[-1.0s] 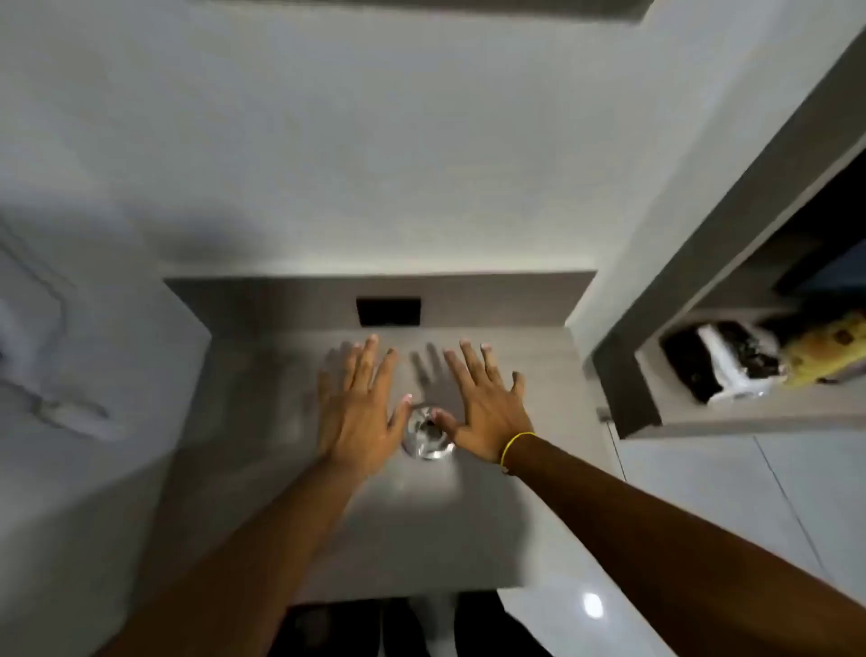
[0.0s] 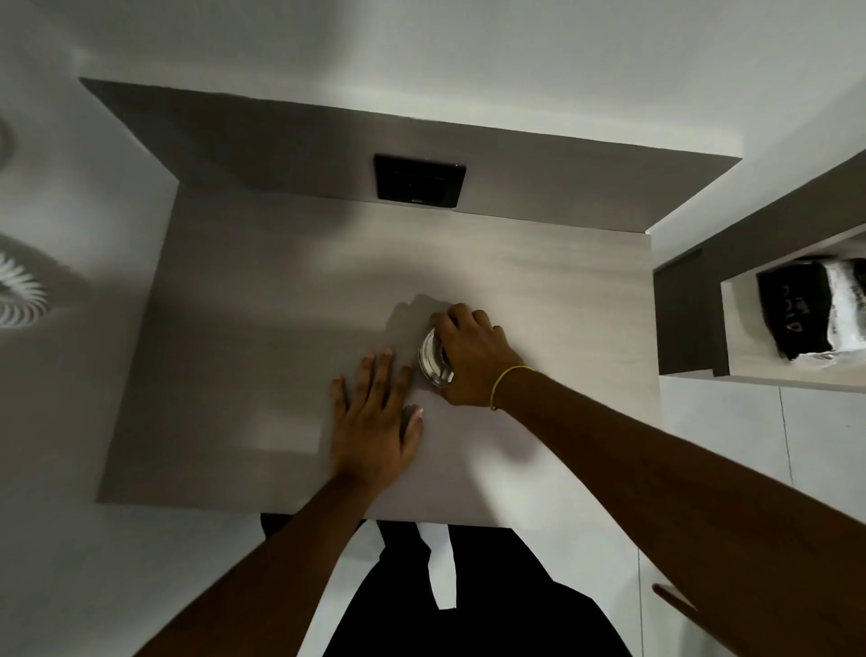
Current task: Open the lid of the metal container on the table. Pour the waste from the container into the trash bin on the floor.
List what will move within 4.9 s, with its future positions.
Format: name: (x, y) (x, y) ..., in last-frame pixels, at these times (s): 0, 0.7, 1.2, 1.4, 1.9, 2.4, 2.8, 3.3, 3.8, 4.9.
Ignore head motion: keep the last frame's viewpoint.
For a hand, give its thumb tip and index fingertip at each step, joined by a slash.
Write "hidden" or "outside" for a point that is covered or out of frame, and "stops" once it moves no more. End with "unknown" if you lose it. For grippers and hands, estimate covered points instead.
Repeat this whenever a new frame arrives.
round metal lid with center hole: (448, 354) (545, 358) stops
round metal container bowl: (445, 359) (445, 359) (445, 359) (445, 359) (445, 359) (445, 353) (415, 390) (269, 575) hidden hidden
left hand: (415, 407)/(401, 361) (414, 408)/(399, 364) (413, 407)/(397, 365) (413, 407)/(396, 364) (412, 408)/(397, 364) (412, 408)/(398, 361) (378, 431)/(357, 391) (267, 616)/(237, 585) (294, 624)/(268, 603) (310, 613)/(284, 593)
right hand: (442, 394)/(439, 325) (525, 396)/(539, 320) (534, 394)/(541, 326) (536, 390)/(540, 333) (510, 363)/(522, 326) (475, 345)/(467, 332) (443, 377)/(431, 364) (292, 567)/(270, 545) (313, 514)/(268, 529) (307, 509)/(278, 523)

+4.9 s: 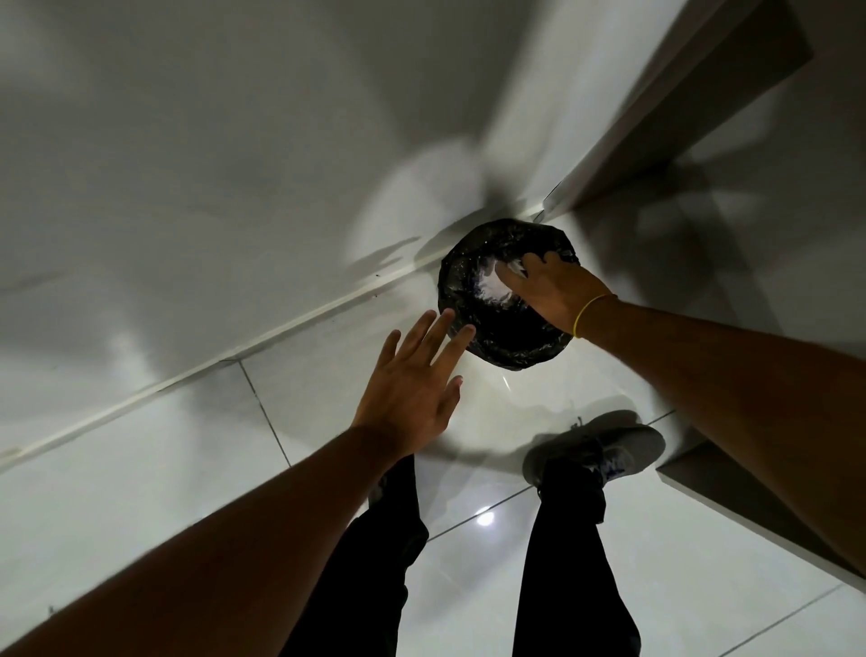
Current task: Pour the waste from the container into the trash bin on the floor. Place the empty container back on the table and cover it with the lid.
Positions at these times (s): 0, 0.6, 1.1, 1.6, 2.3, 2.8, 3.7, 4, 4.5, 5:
round metal container bowl: hidden hidden hidden (641, 346) hidden outside outside stops
left hand: (458, 375)/(462, 322) (471, 370)/(477, 308) (470, 363)/(481, 297) (555, 364)/(589, 226) unknown
right hand: (542, 287)/(496, 260) (542, 289)/(494, 255) (547, 295)/(518, 252) (672, 396)/(693, 348) unknown

